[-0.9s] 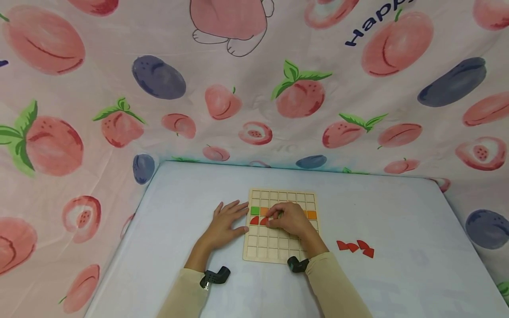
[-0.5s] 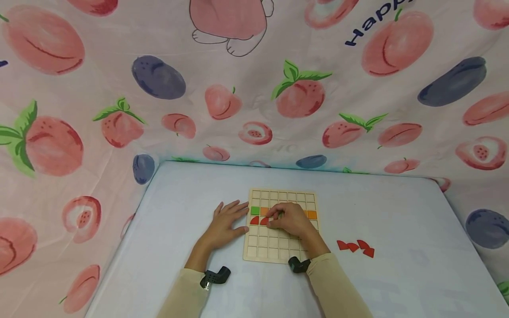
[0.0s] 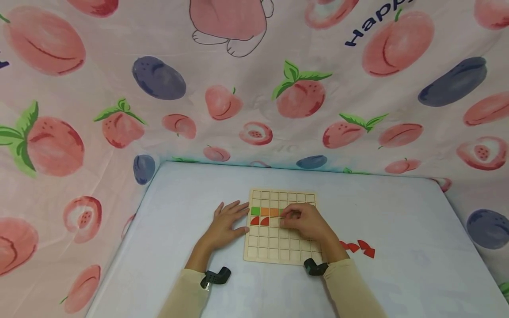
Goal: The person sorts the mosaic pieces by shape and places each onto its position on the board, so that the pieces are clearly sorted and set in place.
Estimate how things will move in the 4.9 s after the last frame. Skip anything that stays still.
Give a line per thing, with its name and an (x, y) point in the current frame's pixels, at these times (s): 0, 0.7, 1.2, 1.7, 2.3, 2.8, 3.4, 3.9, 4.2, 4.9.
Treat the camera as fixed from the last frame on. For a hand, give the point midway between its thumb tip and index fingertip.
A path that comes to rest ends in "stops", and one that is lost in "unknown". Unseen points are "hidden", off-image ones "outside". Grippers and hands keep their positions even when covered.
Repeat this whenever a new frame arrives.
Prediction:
red quarter-circle mosaic piece: (344, 245) (344, 245) (344, 245) (340, 241) (340, 232) (327, 223) (303, 216) (285, 215) (277, 218) (275, 222)
right hand: (282, 220) (329, 229) (339, 243) (337, 239) (338, 233) (324, 224) (301, 219) (285, 216) (279, 215) (277, 219)

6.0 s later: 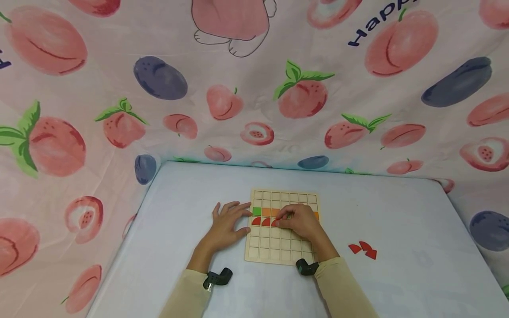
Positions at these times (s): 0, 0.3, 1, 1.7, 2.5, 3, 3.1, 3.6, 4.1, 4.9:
red quarter-circle mosaic piece: (355, 248) (355, 248) (355, 248) (355, 248) (355, 248) (352, 243) (352, 241) (352, 239) (353, 237) (333, 226)
right hand: (277, 221) (278, 221) (279, 222) (306, 218) (350, 239) (351, 243) (350, 241) (351, 241) (350, 239) (331, 227)

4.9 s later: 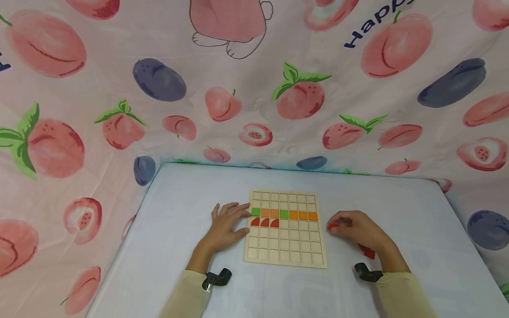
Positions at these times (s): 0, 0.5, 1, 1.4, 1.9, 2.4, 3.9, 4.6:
red quarter-circle mosaic piece: (332, 226) (309, 223) (292, 221) (285, 222) stops
right hand: (330, 227) (308, 222) (294, 218) (289, 219) (287, 220) (286, 221) (289, 223) (301, 222)

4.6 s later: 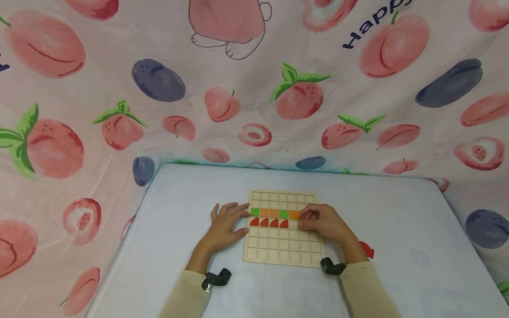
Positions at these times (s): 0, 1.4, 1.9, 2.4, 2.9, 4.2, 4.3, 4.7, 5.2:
red quarter-circle mosaic piece: (370, 253) (362, 248) (355, 236) (354, 235) (356, 233) (312, 225) (308, 224) (297, 223) (294, 224)
red quarter-circle mosaic piece: (364, 246) (358, 240) (340, 228) stops
right hand: (300, 222) (358, 241) (356, 234) (355, 236) (355, 234) (314, 222) (311, 221) (300, 220) (297, 221)

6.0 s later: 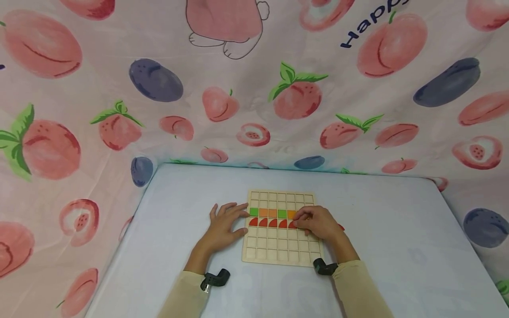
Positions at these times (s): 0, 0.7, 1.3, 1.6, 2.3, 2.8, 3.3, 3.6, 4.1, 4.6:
red quarter-circle mosaic piece: (342, 228) (342, 228) (342, 228) (342, 228) (342, 228) (337, 227) (336, 222) (329, 218) (313, 218) (305, 219)
right hand: (295, 222) (296, 224) (297, 223) (310, 219) (337, 224) (337, 228) (333, 224) (326, 220) (312, 219) (305, 217)

